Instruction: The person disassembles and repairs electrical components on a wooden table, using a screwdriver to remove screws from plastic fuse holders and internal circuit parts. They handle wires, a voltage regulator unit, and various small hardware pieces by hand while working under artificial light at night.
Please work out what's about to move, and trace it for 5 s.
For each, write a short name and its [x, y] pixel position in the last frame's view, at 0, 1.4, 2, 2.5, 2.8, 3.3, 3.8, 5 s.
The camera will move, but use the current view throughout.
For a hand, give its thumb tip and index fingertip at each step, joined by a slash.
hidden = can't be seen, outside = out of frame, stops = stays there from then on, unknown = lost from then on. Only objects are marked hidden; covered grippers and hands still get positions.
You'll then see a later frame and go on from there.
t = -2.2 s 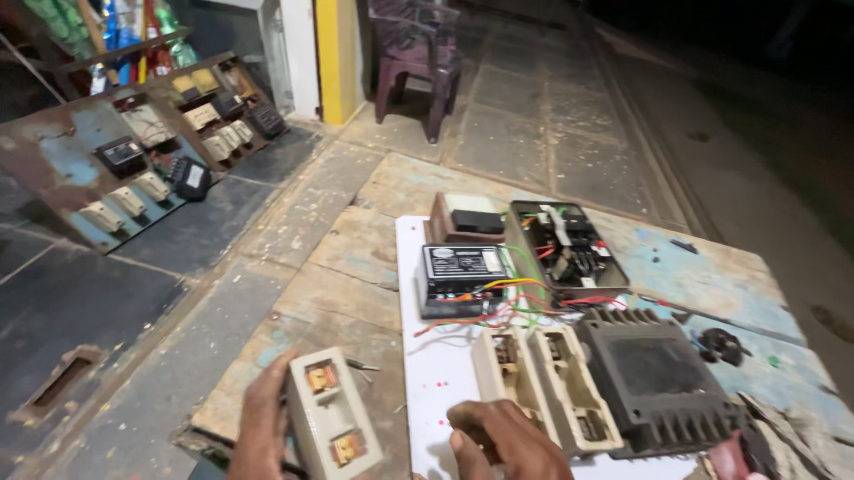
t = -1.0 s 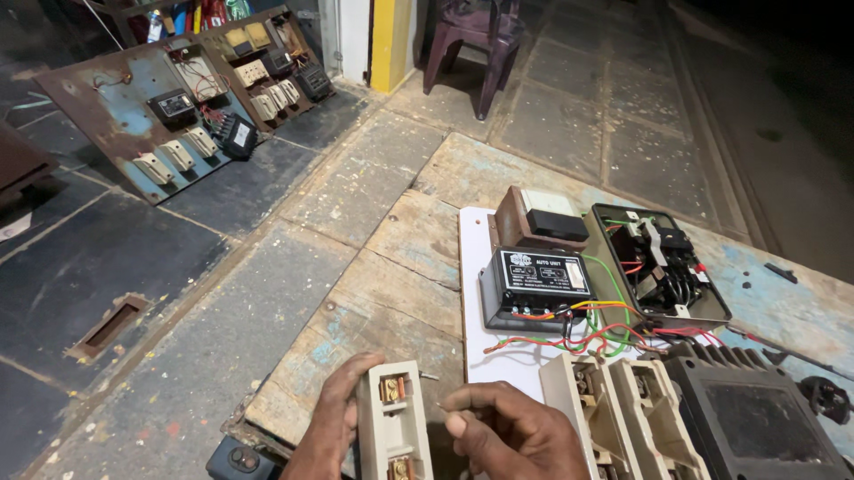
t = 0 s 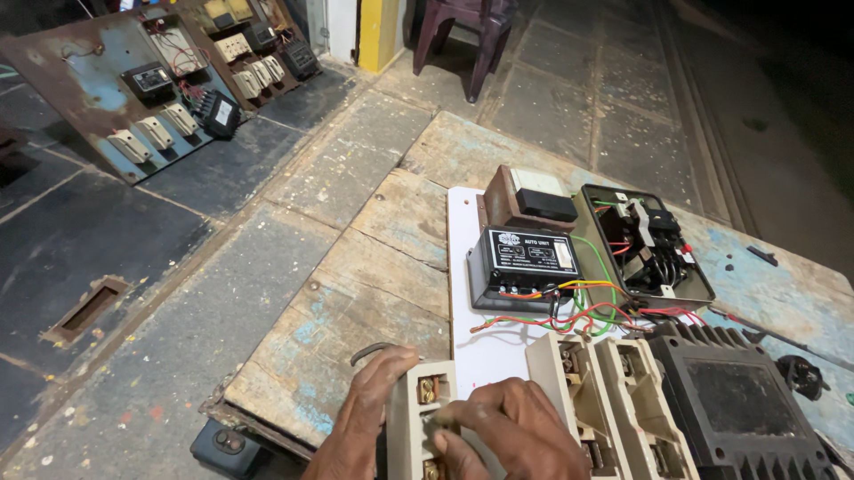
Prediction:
cream fuse holder with copper contacts: [424, 429] [445, 440] [451, 438] [457, 440] [468, 441] [492, 424] [571, 381] [512, 398]
left hand: [429, 455]/[407, 357] outside/[435, 363] outside/[442, 361] outside/[449, 357] outside/[448, 355] [476, 447]/[470, 352] [461, 395]/[475, 362] [506, 466]/[510, 344]
right hand: [443, 437]/[445, 416] [467, 445]/[463, 420] [471, 441]/[470, 425] [473, 436]/[487, 422] [499, 413]/[500, 399] [469, 460]/[512, 377] [579, 369]/[597, 331] [644, 463]/[633, 435]

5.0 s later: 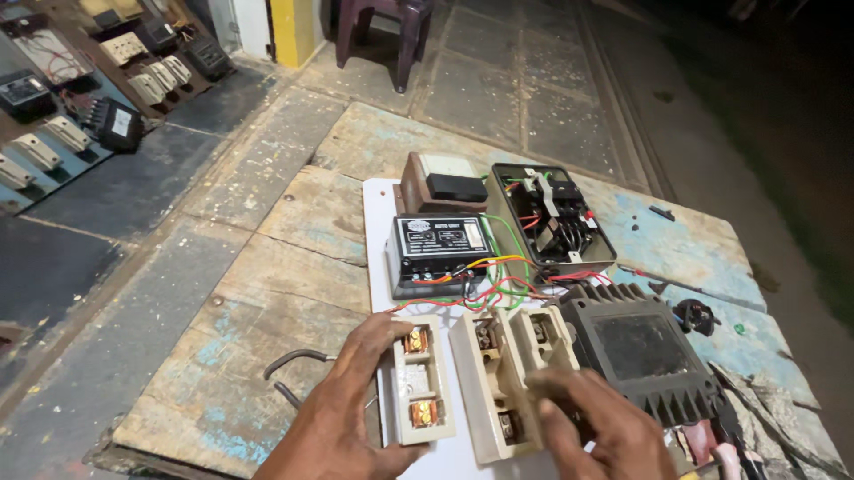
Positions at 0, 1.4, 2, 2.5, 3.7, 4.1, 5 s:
green-handled screwdriver: hidden [564, 312] [477, 316] [478, 310] [471, 315] [504, 310] [490, 315]
small metal screw: hidden hidden [409, 372] [411, 370] [419, 378] [423, 376] [444, 374]
left hand: [419, 444]/[410, 324] [415, 453]/[410, 321] [412, 456]/[406, 325] [414, 458]/[409, 324] [409, 448]/[394, 302] [427, 433]/[399, 306] [433, 441]/[410, 297]
right hand: [552, 415]/[542, 391] [573, 303]/[666, 226] [479, 334]/[525, 244] [481, 323]/[527, 234] [457, 324]/[496, 227] [499, 311]/[551, 225] [479, 327]/[523, 244]

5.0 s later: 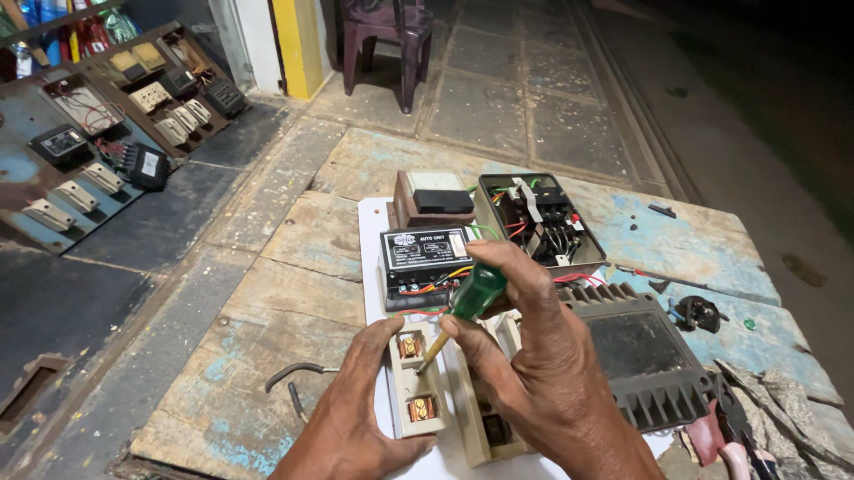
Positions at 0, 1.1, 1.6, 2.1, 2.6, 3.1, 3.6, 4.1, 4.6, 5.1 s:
green-handled screwdriver: [459, 316] [449, 321] [447, 310] [456, 308] [445, 308] [443, 317] [445, 308] [441, 315] [446, 316] [453, 314]
small metal screw: [419, 372] hidden hidden hidden hidden [409, 377] [408, 374] [399, 380] stops
left hand: [430, 444]/[403, 308] [427, 442]/[402, 310] [425, 444]/[406, 310] [425, 440]/[398, 311] [425, 440]/[397, 311] [430, 435]/[400, 311] [426, 426]/[398, 313] [422, 430]/[399, 310] [425, 435]/[400, 310] [424, 439]/[398, 313]
right hand: [453, 329]/[481, 249] [432, 329]/[444, 249] [437, 326]/[437, 231] [435, 325]/[431, 231] [422, 314]/[426, 233] [434, 325]/[435, 248] [429, 314]/[437, 236] [426, 316]/[443, 240] [440, 311]/[440, 242] [438, 308]/[451, 250]

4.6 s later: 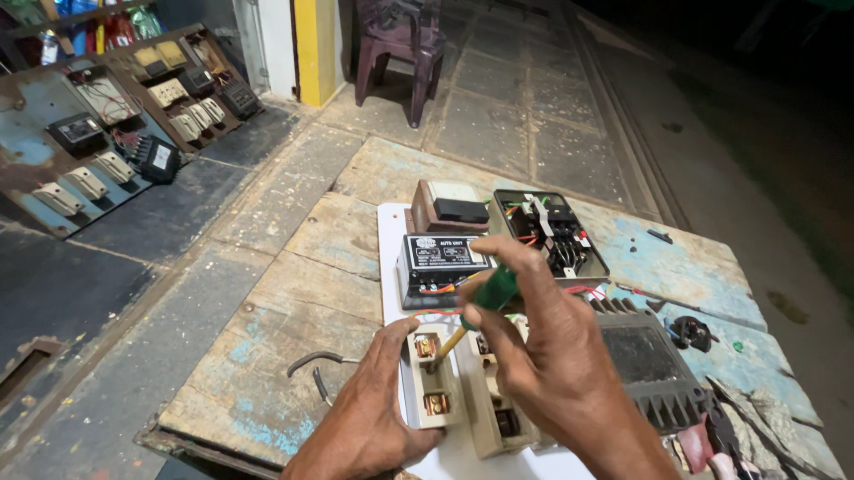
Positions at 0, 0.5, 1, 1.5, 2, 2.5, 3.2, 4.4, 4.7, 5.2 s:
cream fuse holder with copper contacts: [431, 376] [431, 377] [431, 380] [428, 383] [425, 382] [432, 397] stops
left hand: [442, 428]/[423, 310] [441, 433]/[421, 313] [437, 440]/[413, 314] [434, 448]/[412, 319] [429, 443]/[410, 319] [407, 447]/[405, 319] [374, 415]/[372, 384] [454, 365]/[456, 322] [460, 340]/[475, 326] [446, 340]/[474, 319]
right hand: [470, 310]/[476, 248] [468, 307]/[485, 255] [462, 332]/[456, 261] [457, 301]/[477, 254] [470, 317]/[478, 261] [467, 296]/[477, 245] [478, 299]/[494, 251] [457, 313]/[464, 261] [467, 299]/[475, 249] [478, 320]/[463, 257]

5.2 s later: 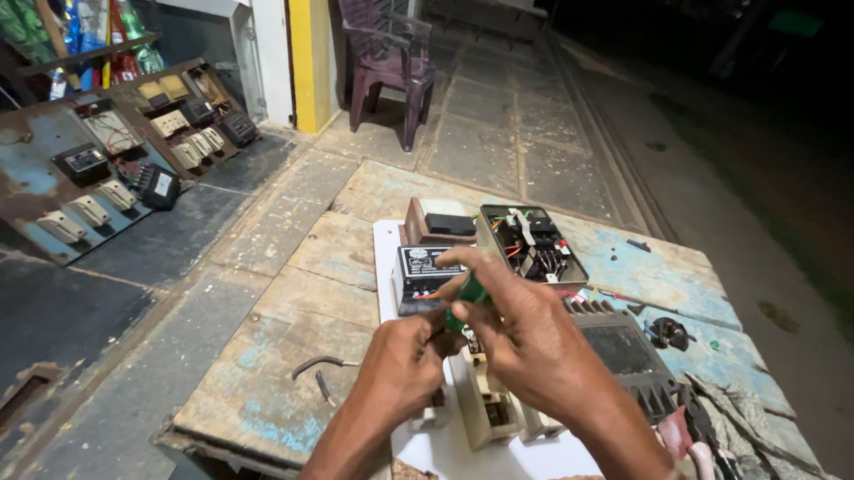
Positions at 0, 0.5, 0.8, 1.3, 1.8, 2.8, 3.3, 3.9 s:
cream fuse holder with copper contacts: [427, 403] [427, 403] [427, 403] [427, 403] [427, 403] [419, 377] stops
left hand: [432, 338]/[456, 319] [448, 338]/[469, 341] [432, 344]/[465, 341] [427, 342]/[453, 340] [433, 428]/[419, 312] [428, 430]/[410, 320] stops
right hand: [456, 313]/[441, 259] [455, 291]/[468, 262] [453, 287]/[472, 261] [437, 291]/[435, 245] [448, 292]/[463, 258] [446, 296]/[466, 270] [448, 294]/[450, 252] [439, 303]/[452, 267]

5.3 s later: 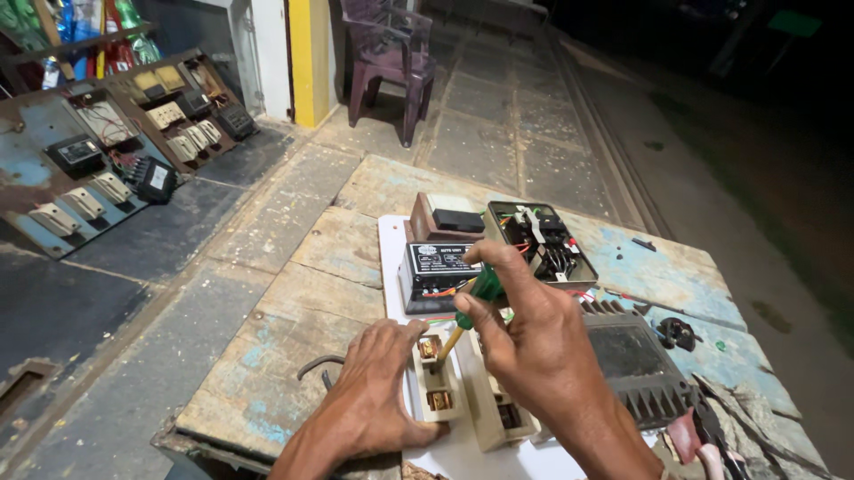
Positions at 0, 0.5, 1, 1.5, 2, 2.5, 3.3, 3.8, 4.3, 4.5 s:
green-handled screwdriver: [468, 313] [464, 308] [464, 301] [457, 310] [448, 308] [452, 308] [463, 311] [463, 302] [459, 308] [461, 311]
small metal screw: [435, 368] [430, 367] [431, 361] [428, 354] stops
left hand: [434, 431]/[414, 319] [432, 431]/[416, 321] [434, 428]/[418, 317] [434, 422]/[420, 316] [429, 422]/[423, 322] [424, 428]/[419, 321] [426, 437]/[415, 317] [418, 444]/[392, 325] [421, 444]/[417, 322] [421, 441]/[413, 322]
right hand: [467, 305]/[476, 261] [454, 296]/[447, 242] [466, 241]/[455, 269] [489, 222]/[482, 275] [459, 232]/[472, 279] [466, 237]/[487, 282] [498, 227]/[494, 282] [494, 222]/[482, 264] [484, 228]/[486, 273] [503, 229]/[488, 274]

